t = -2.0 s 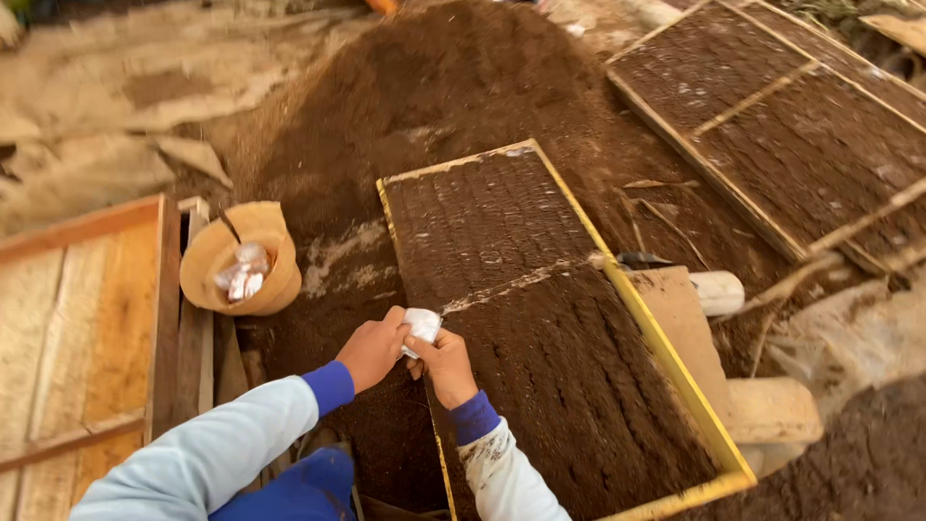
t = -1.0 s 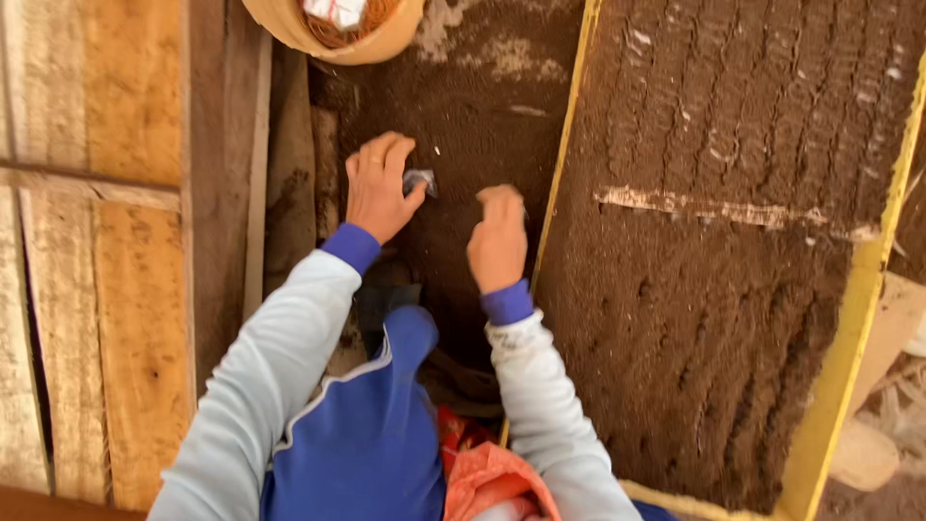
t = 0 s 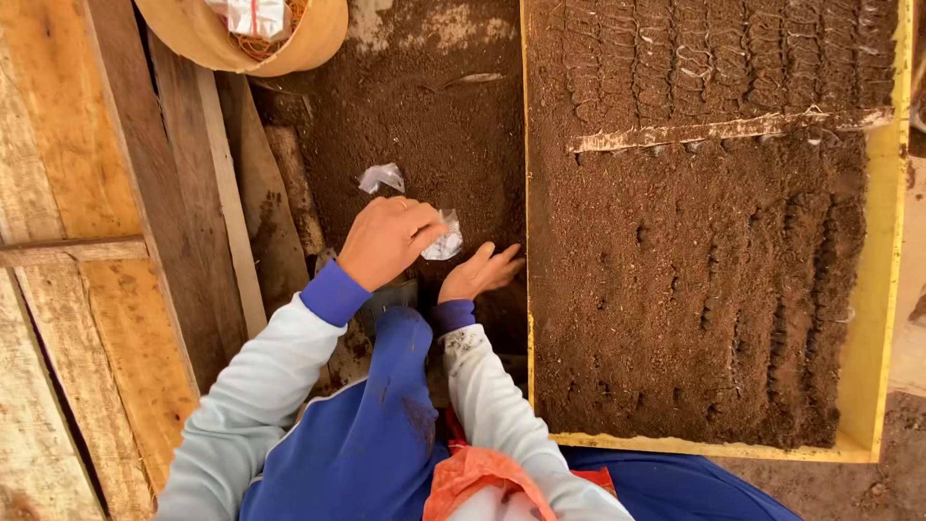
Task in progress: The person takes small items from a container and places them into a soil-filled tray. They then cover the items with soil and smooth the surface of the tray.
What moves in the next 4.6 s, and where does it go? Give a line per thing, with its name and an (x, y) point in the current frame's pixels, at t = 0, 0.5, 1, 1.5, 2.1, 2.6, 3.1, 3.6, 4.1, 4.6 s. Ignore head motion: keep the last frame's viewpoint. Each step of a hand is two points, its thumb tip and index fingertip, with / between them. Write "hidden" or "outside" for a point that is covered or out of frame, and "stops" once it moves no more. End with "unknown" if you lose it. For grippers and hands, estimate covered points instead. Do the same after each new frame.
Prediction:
small clear plastic bag: (443, 237) (421, 227) (417, 212) (429, 219) (433, 207) (436, 214) hidden hidden hidden (408, 193)
left hand: (441, 232)/(432, 238) (410, 214)/(404, 217) (403, 201)/(410, 198) (409, 207)/(420, 213) (425, 201)/(435, 200) (441, 224)/(445, 227) (442, 207)/(438, 205) (433, 211)/(434, 206) (429, 218)/(428, 214) (424, 216)/(416, 217)
right hand: (488, 259)/(519, 254) (459, 216)/(487, 200) (481, 118)/(496, 112) (444, 206)/(439, 227) (364, 92)/(376, 103) (423, 125)/(435, 129) (424, 93)/(428, 106) (422, 107)/(423, 108) (441, 123)/(437, 126) (453, 173)/(482, 152)

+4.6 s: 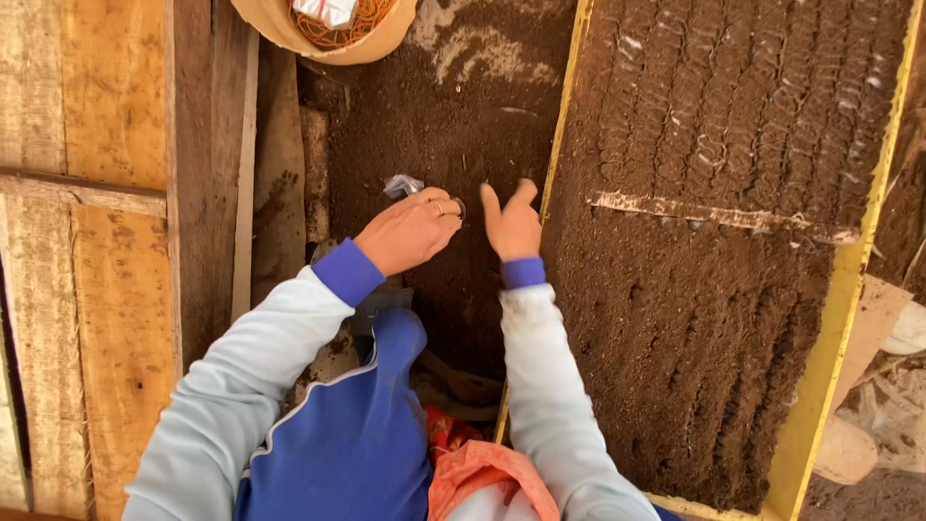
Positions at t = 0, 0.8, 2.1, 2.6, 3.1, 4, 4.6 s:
small clear plastic bag: (456, 208) (449, 256) (470, 224) (383, 245) (293, 268) stops
left hand: (456, 231)/(447, 229) (459, 280)/(461, 240) (418, 225)/(422, 215) (405, 186)/(412, 190) (426, 234)/(430, 233) (424, 228)/(430, 229) (473, 225)/(468, 220)
right hand: (485, 194)/(514, 180) (476, 253)/(478, 201) (493, 225)/(486, 228) (367, 263)/(365, 246) (440, 250)/(443, 233) (454, 88)/(463, 67) (508, 129)/(477, 143)

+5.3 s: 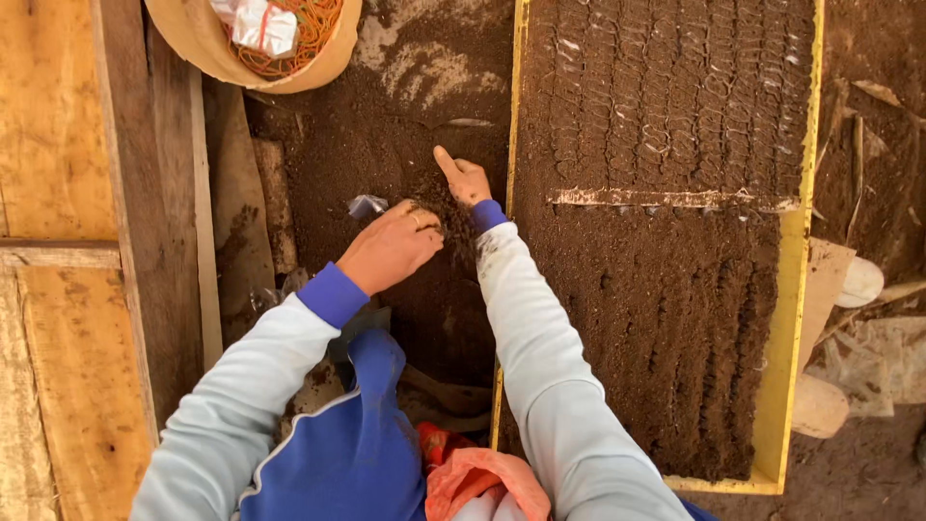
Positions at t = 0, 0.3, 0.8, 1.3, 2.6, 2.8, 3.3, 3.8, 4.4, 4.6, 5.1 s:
bundle of small plastic bags: (368, 207) (368, 207) (368, 207) (368, 207) (368, 207) (368, 207) (368, 207) (368, 207) (358, 184) (352, 180) (353, 192)
small clear plastic bag: hidden hidden (423, 264) (419, 246) (496, 266) (754, 347) (756, 441) hidden hidden hidden hidden
left hand: (445, 245)/(434, 244) (441, 236)/(431, 235) (438, 290)/(436, 257) (424, 265)/(428, 253) (468, 271)/(485, 198) (462, 274)/(475, 224) (454, 280)/(463, 254) (356, 230)/(348, 205) (349, 178)/(344, 182) (345, 170)/(341, 170) (391, 235)/(393, 240)
right hand: (437, 153)/(441, 165) (456, 187)/(466, 145) (447, 263)/(446, 216) (427, 216)/(437, 206) (507, 280)/(504, 251) (732, 351)/(732, 328) (760, 463)/(743, 436) (756, 443)/(748, 410) (484, 209)/(473, 202) (327, 127)/(312, 119) (438, 253)/(470, 238)

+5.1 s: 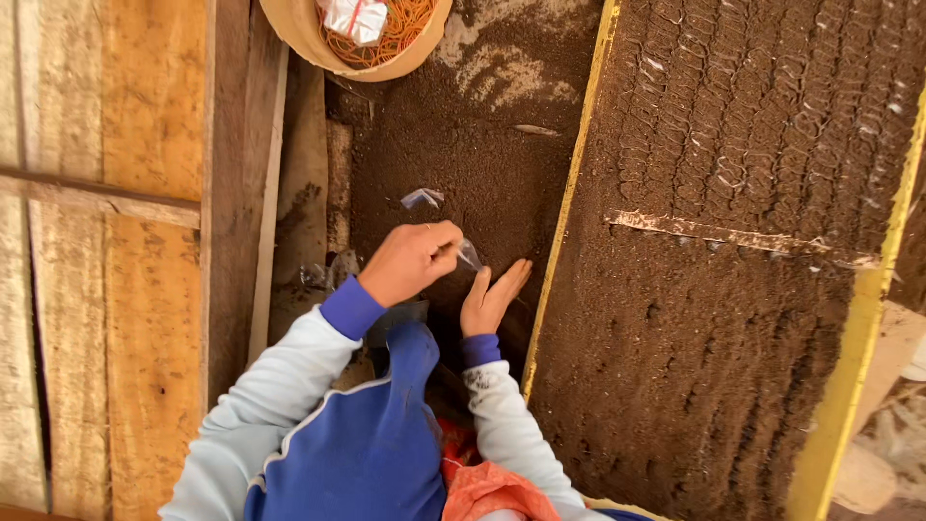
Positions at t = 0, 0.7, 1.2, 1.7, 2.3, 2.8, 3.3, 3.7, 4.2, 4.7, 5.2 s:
small clear plastic bag: (467, 255) (487, 264) (480, 272) (462, 266) (490, 259) (490, 254) (491, 250) (492, 246) (470, 263) stops
left hand: (452, 245)/(454, 250) (479, 269)/(488, 251) (466, 270)/(476, 259) (447, 257)/(460, 258) (498, 249)/(495, 255) (494, 245)/(490, 242) (484, 254)/(483, 248) (486, 252)/(493, 248) (475, 277)/(476, 256) (472, 265)/(451, 269) (467, 265)/(459, 243)
right hand: (489, 265)/(523, 254) (504, 259)/(484, 262) (508, 270)/(482, 279) (533, 208)/(553, 206) (540, 145)/(497, 162) (520, 150)/(511, 161) (499, 171)/(505, 150) (500, 256)/(512, 205) (487, 232)/(498, 226) (489, 241)/(486, 217) (500, 235)/(496, 218)

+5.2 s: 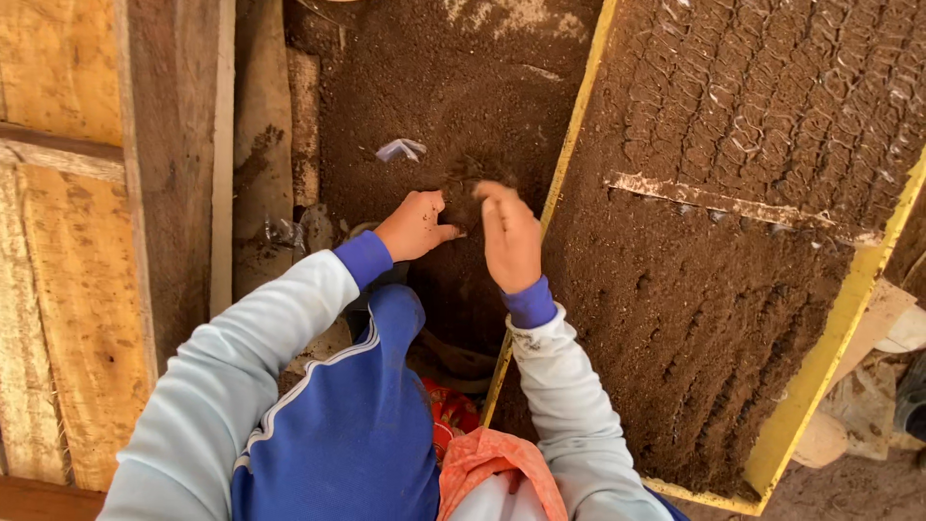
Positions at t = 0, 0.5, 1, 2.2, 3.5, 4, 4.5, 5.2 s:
small clear plastic bag: (459, 216) (598, 294) (789, 456) hidden hidden hidden hidden hidden
left hand: (453, 224)/(444, 198) (571, 299)/(618, 225) (507, 265)/(529, 212) (393, 118)/(384, 124) (476, 202)/(470, 206) (481, 214)/(469, 218) (469, 211)/(460, 210) (458, 239)/(457, 220)
right hand: (489, 195)/(485, 175) (612, 318)/(625, 284) (790, 484)/(781, 460) (619, 222)/(602, 191) (483, 94)/(477, 111) (519, 117)/(504, 120) (524, 122)/(499, 130) (449, 210)/(460, 209)

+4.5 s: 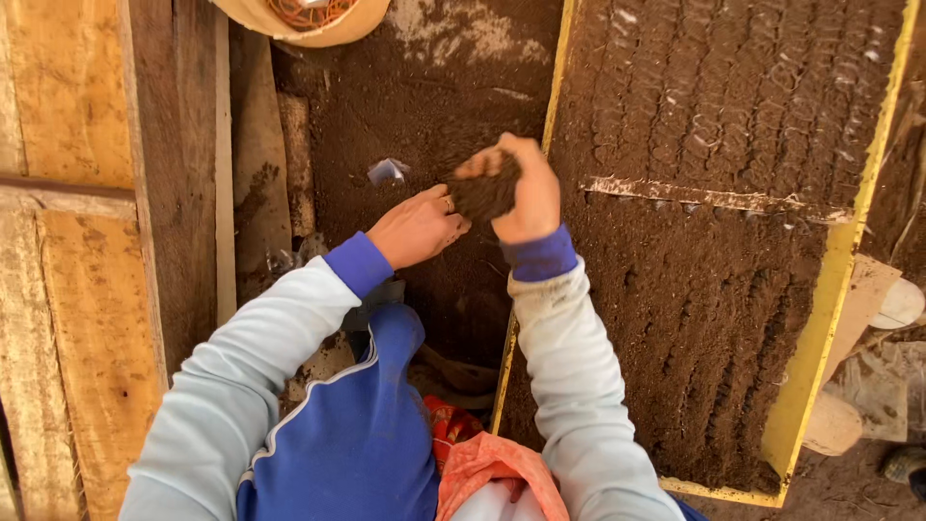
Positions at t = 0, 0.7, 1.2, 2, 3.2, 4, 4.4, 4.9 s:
bundle of small plastic bags: (388, 171) (388, 171) (388, 171) (388, 171) (414, 166) (384, 156) stops
small clear plastic bag: hidden (443, 237) (445, 231) (734, 338) hidden hidden hidden hidden
small clear plastic bag: hidden hidden hidden hidden hidden (422, 195) (457, 213) (453, 204)
left hand: (459, 225)/(451, 225) (451, 254)/(449, 236) (455, 244)/(449, 240) (479, 249)/(489, 227) (396, 190)/(417, 155) (404, 176)/(411, 179) (452, 208)/(451, 215) (451, 209)/(456, 209)
right hand: (501, 137)/(479, 146) (440, 226)/(450, 225) (479, 204)/(479, 184) (720, 352)/(722, 317) (770, 477)/(763, 432) (495, 188)/(510, 179) (485, 100)/(480, 109) (452, 105)/(450, 122)

